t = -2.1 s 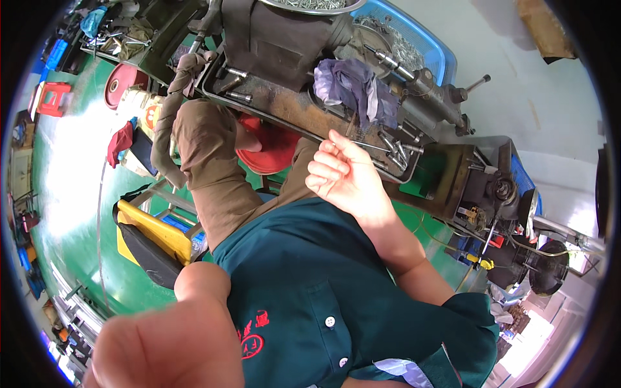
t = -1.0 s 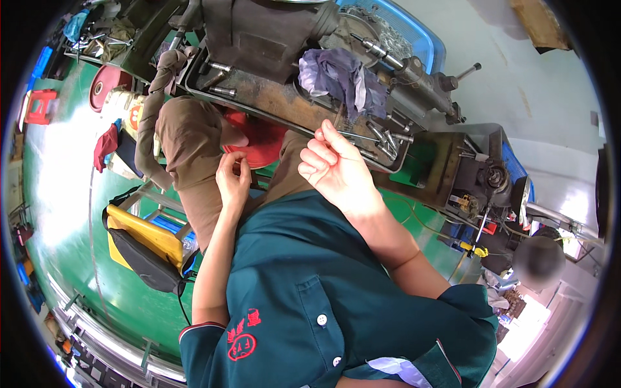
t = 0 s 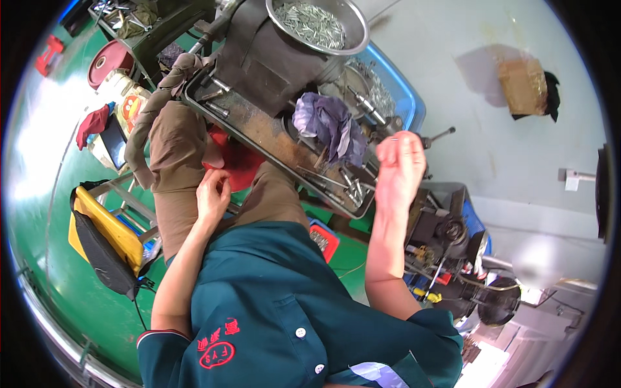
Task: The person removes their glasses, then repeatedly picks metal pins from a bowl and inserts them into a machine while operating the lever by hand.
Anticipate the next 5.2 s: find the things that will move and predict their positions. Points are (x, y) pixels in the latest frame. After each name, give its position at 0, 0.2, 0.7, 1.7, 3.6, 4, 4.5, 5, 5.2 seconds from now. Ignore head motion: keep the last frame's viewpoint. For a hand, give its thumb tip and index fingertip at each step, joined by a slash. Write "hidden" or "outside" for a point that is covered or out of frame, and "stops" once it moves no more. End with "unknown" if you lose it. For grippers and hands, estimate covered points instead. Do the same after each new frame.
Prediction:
cloth-wrapped lever: (162, 93) (162, 93) (162, 93) (170, 86) (175, 84) stops
left hand: (226, 181)/(226, 176) (226, 179)/(227, 174) (228, 180)/(227, 176) (159, 119)/(144, 100) (155, 132)/(143, 119) stops
right hand: (405, 136)/(398, 135) (430, 116)/(429, 113) (328, 22)/(339, 12) (352, 9)/(351, 7) (346, 82)/(343, 77) stops

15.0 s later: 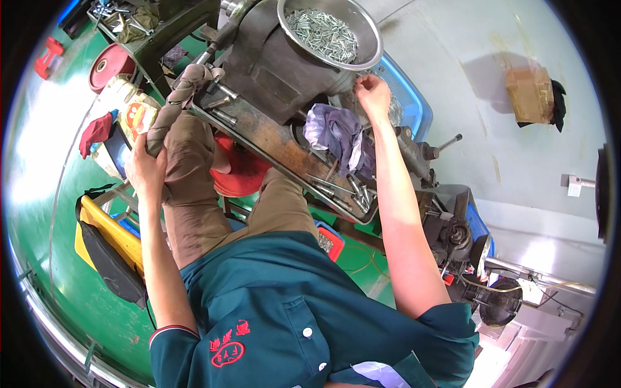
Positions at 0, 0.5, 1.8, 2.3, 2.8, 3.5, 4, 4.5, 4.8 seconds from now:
cloth-wrapped lever: (180, 94) (181, 95) (180, 93) (180, 94) (180, 93) (168, 102) stops
right hand: (359, 85)/(358, 82) (357, 87)/(355, 84) (355, 90)/(355, 81) (354, 89)/(356, 83) (352, 88)/(353, 84) (352, 88)/(350, 80) (353, 86)/(350, 78) (352, 86)/(349, 78) (347, 91)/(343, 83)

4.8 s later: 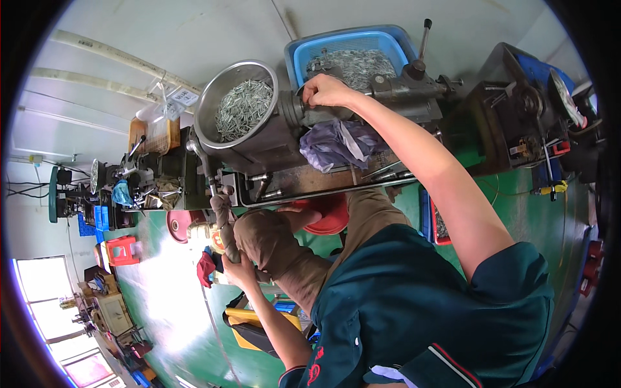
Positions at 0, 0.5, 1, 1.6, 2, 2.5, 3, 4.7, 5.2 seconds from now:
cloth-wrapped lever: (224, 219) (225, 219) (224, 219) (218, 221) (201, 219) (202, 220) (203, 220) (207, 220) (221, 220)
metal lever with black knob: (425, 39) (425, 39) (425, 39) (425, 39) (431, 48) (437, 58) (451, 78) (411, 35) (411, 35)
left hand: (240, 251)/(231, 255) (240, 250)/(232, 254) (241, 250)/(232, 255) (230, 251)/(223, 255) (209, 252)/(203, 253) (210, 251)/(204, 252) (211, 251)/(205, 252) (218, 252)/(211, 255) (237, 249)/(229, 254)
right hand: (313, 103)/(306, 100) (315, 104)/(308, 100) (313, 105)/(307, 99) (313, 103)/(307, 99) (311, 83)/(313, 78) (437, 50)/(446, 51) (458, 83)/(476, 95) (319, 96)/(317, 94) (311, 105)/(308, 102)

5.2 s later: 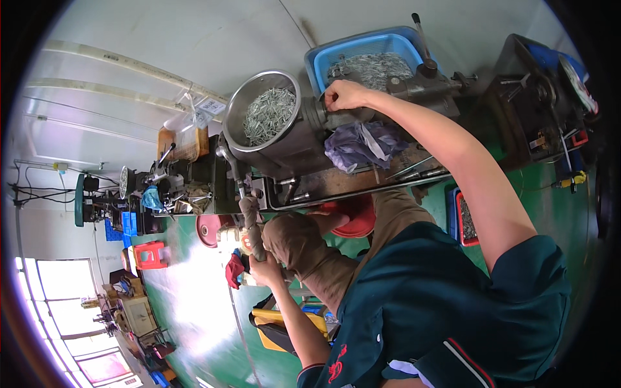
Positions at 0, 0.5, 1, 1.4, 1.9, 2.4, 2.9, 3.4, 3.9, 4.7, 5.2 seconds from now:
cloth-wrapped lever: (251, 221) (253, 219) (252, 219) (253, 219) (252, 219) (252, 221) (252, 219) (254, 220) (249, 217) (240, 212) (239, 220)
metal lever with black knob: (421, 36) (421, 36) (421, 36) (421, 36) (421, 36) (421, 36) (421, 36) (421, 36) (421, 36) (451, 29) (458, 39)
left hand: (266, 249)/(259, 254) (268, 248)/(260, 254) (267, 248)/(261, 255) (267, 249)/(261, 255) (266, 249)/(259, 254) (267, 250)/(260, 256) (267, 249)/(260, 255) (269, 251)/(261, 256) (259, 250)/(250, 250) (245, 247)/(238, 246) (243, 251)/(238, 251)
right hand: (334, 110)/(331, 107) (341, 93)/(342, 86) (286, 113)/(283, 103) (279, 104)/(278, 103) (321, 79)/(321, 77) (336, 107)/(330, 103) (338, 109)/(331, 105) (335, 112)/(333, 106) (340, 102)/(341, 98) (423, 16)/(425, 11) (439, 18)/(448, 25)

